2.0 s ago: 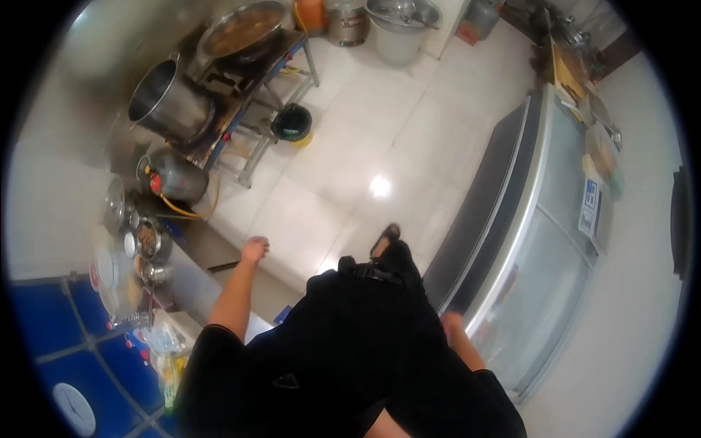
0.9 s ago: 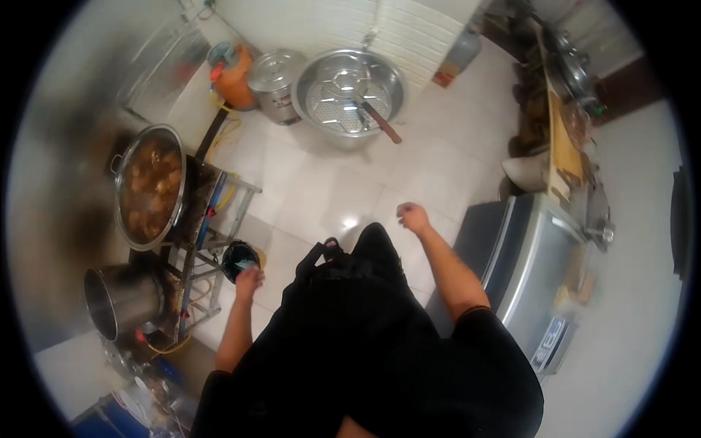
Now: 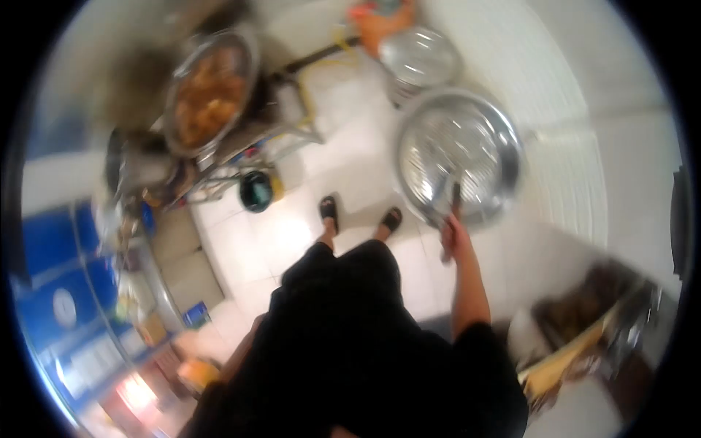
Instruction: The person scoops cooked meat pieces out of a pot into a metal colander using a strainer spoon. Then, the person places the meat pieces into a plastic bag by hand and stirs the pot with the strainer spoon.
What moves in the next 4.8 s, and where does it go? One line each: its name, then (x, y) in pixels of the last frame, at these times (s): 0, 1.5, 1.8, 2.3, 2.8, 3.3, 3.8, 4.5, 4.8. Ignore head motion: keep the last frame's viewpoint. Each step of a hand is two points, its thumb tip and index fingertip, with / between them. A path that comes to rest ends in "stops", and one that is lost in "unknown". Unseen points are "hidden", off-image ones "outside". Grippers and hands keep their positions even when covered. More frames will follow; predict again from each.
wire strainer spoon with wooden handle: (456, 184) (169, 63) (174, 61) (173, 76) (182, 77) (185, 71) (177, 65) (167, 78) (155, 91)
scoop of cooked meat pieces: hidden hidden hidden hidden hidden (187, 83) (181, 73) (176, 75) (169, 82)
left hand: (276, 317)/(279, 317) (228, 246)/(229, 247) (237, 244)/(241, 244) (244, 239)/(251, 239) (244, 241)/(251, 242) (239, 236)/(245, 237) (218, 212)/(223, 212) (219, 81)/(232, 79) (217, 86)/(221, 93)
right hand: (452, 218)/(448, 226) (230, 59)/(230, 49) (235, 56)/(238, 47) (228, 65)/(231, 62) (230, 70)/(234, 71) (227, 71)/(231, 73) (228, 69)/(232, 71) (217, 86)/(221, 90) (207, 107)/(210, 109)

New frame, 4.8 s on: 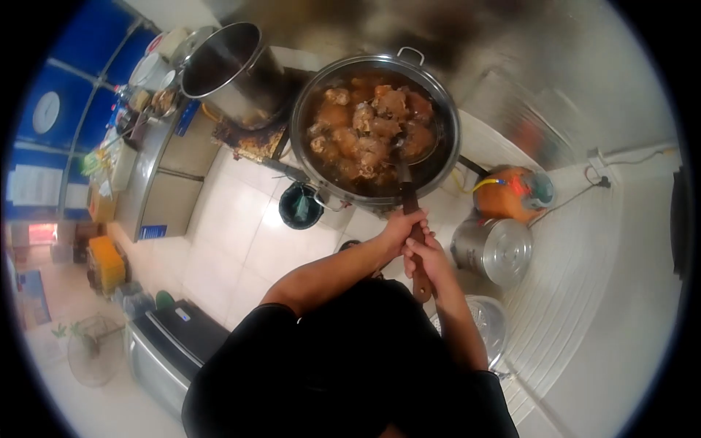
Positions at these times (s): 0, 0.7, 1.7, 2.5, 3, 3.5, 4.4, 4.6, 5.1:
wire strainer spoon with wooden handle: (403, 173) (379, 179) (367, 189) (365, 186) (366, 189) (365, 194) (367, 198) (369, 197) (391, 213)
left hand: (426, 209)/(421, 220) (400, 227)/(392, 234) (387, 232)/(379, 242) (386, 226)/(379, 237) (386, 231)/(379, 241) (385, 234)/(379, 245) (386, 237)/(379, 245) (386, 237)/(378, 245) (397, 260)/(387, 266)
right hand: (410, 239)/(410, 243) (369, 262)/(370, 261) (356, 263)/(358, 264) (358, 256)/(360, 259) (357, 262)/(358, 262) (355, 267)/(357, 266) (357, 267)/(358, 268) (357, 267)/(358, 268) (366, 292)/(366, 290)

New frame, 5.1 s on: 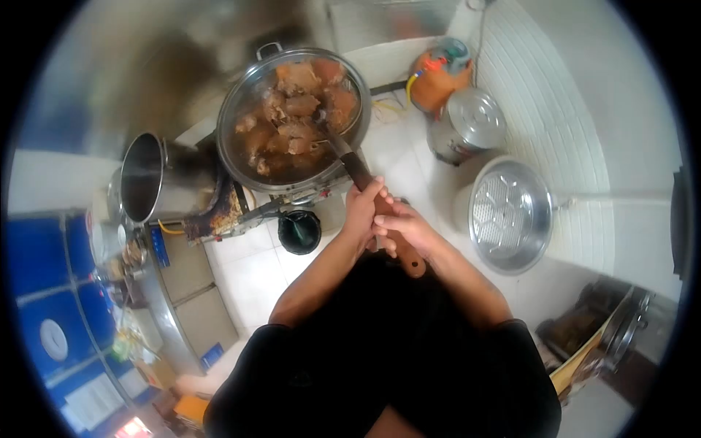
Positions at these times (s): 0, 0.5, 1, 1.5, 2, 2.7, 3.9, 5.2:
wire strainer spoon with wooden handle: (341, 146) (480, 191) (523, 260) (532, 261) (547, 255) (552, 270) (348, 63) (314, 144)
scoop of cooked meat pieces: (308, 103) (453, 117) (519, 225) (519, 227) (517, 217) (502, 204) stops
left hand: (381, 176)/(380, 188) (484, 240)/(480, 244) (518, 284)/(512, 290) (530, 275)/(526, 286) (539, 265)/(534, 280) (464, 252)/(462, 259) (315, 237)/(322, 238) (312, 235)/(319, 231)
right hand: (379, 217)/(379, 217) (469, 271)/(466, 271) (514, 295)/(512, 296) (524, 287)/(523, 288) (534, 284)/(532, 285) (525, 299)/(525, 298) (398, 113)/(402, 105) (357, 154)/(359, 159)

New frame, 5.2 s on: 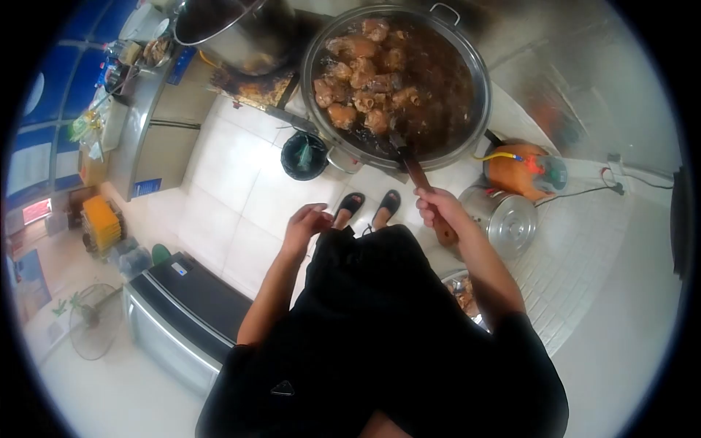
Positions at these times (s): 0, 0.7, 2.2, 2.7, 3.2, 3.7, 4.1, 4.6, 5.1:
wire strainer spoon with wooden handle: (399, 141) (397, 147) (397, 147) (395, 148) (397, 150) (392, 154) (403, 163) stops
scoop of cooked meat pieces: (375, 93) (390, 94) (422, 81) (427, 76) (425, 77) (415, 85) (407, 90) stops
left hand: (319, 209)/(327, 207) (420, 182)/(418, 193) (414, 199)/(404, 205) (409, 204)/(403, 209) (409, 207)/(401, 211) (403, 208)/(397, 210) stops
right hand: (421, 191)/(417, 194) (403, 214)/(405, 218) (378, 231)/(380, 234) (372, 237)/(374, 239) (370, 241)/(373, 242) (367, 241)/(369, 241) (370, 244)/(377, 236) (372, 247)/(374, 245) (373, 247)/(377, 242)

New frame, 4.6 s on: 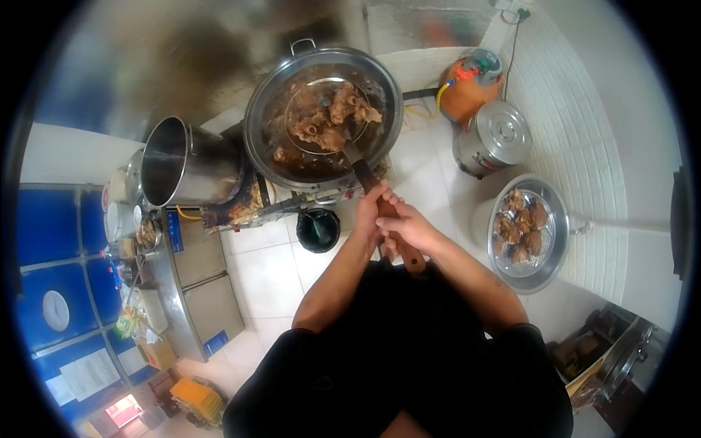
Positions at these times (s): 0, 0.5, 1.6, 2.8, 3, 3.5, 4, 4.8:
wire strainer spoon with wooden handle: (352, 152) (350, 151) (353, 147) (551, 268) (558, 268) (559, 268) (559, 246) (368, 69)
scoop of cooked meat pieces: (332, 117) (332, 116) (334, 115) (535, 236) (541, 243) (539, 244) (539, 244) hidden
left hand: (385, 181)/(383, 189) (384, 181)/(383, 187) (388, 177)/(386, 185) (535, 294)/(532, 298) (539, 296)/(536, 300) (547, 294)/(539, 294) (543, 280)/(538, 282) (348, 217)/(360, 212)
right hand: (380, 221)/(383, 219) (379, 219)/(382, 215) (383, 216)/(386, 214) (542, 305)/(538, 305) (548, 309)/(544, 313) (550, 306)/(547, 306) (550, 296)/(544, 296) (418, 124)/(423, 116)

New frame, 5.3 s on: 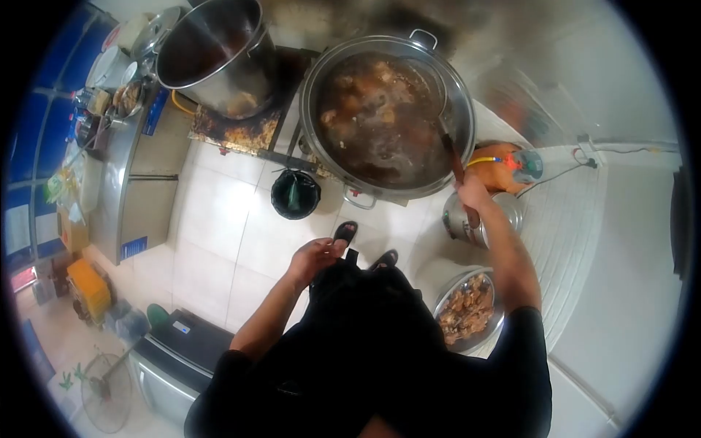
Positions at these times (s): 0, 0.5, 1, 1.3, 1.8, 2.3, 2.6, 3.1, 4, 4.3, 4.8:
wire strainer spoon with wooden handle: (445, 128) (403, 156) (403, 145) (402, 149) (413, 179) (421, 189) (419, 194) (414, 195) (417, 197) (419, 196) (432, 208)
scoop of cooked meat pieces: hidden (387, 104) (385, 97) (391, 100) (412, 122) (425, 127) (424, 132) (417, 133) (422, 138) (427, 138) (452, 160)
left hand: (323, 241)/(332, 239) (333, 233)/(341, 232) (333, 245)/(340, 244) (363, 236)/(370, 233) (429, 213)/(425, 224) (436, 226)/(426, 235) (435, 232)/(426, 241) (431, 232)/(421, 241) (427, 230)/(418, 237) stops
right hand: (455, 185)/(461, 182) (417, 194)/(420, 196) (407, 189)/(408, 190) (412, 208)/(410, 209) (413, 250)/(414, 252) (415, 265)/(415, 267) (413, 272)/(413, 272) (410, 273)/(410, 272) (406, 268)/(407, 269) (407, 270)/(407, 268) (404, 268)/(404, 264)

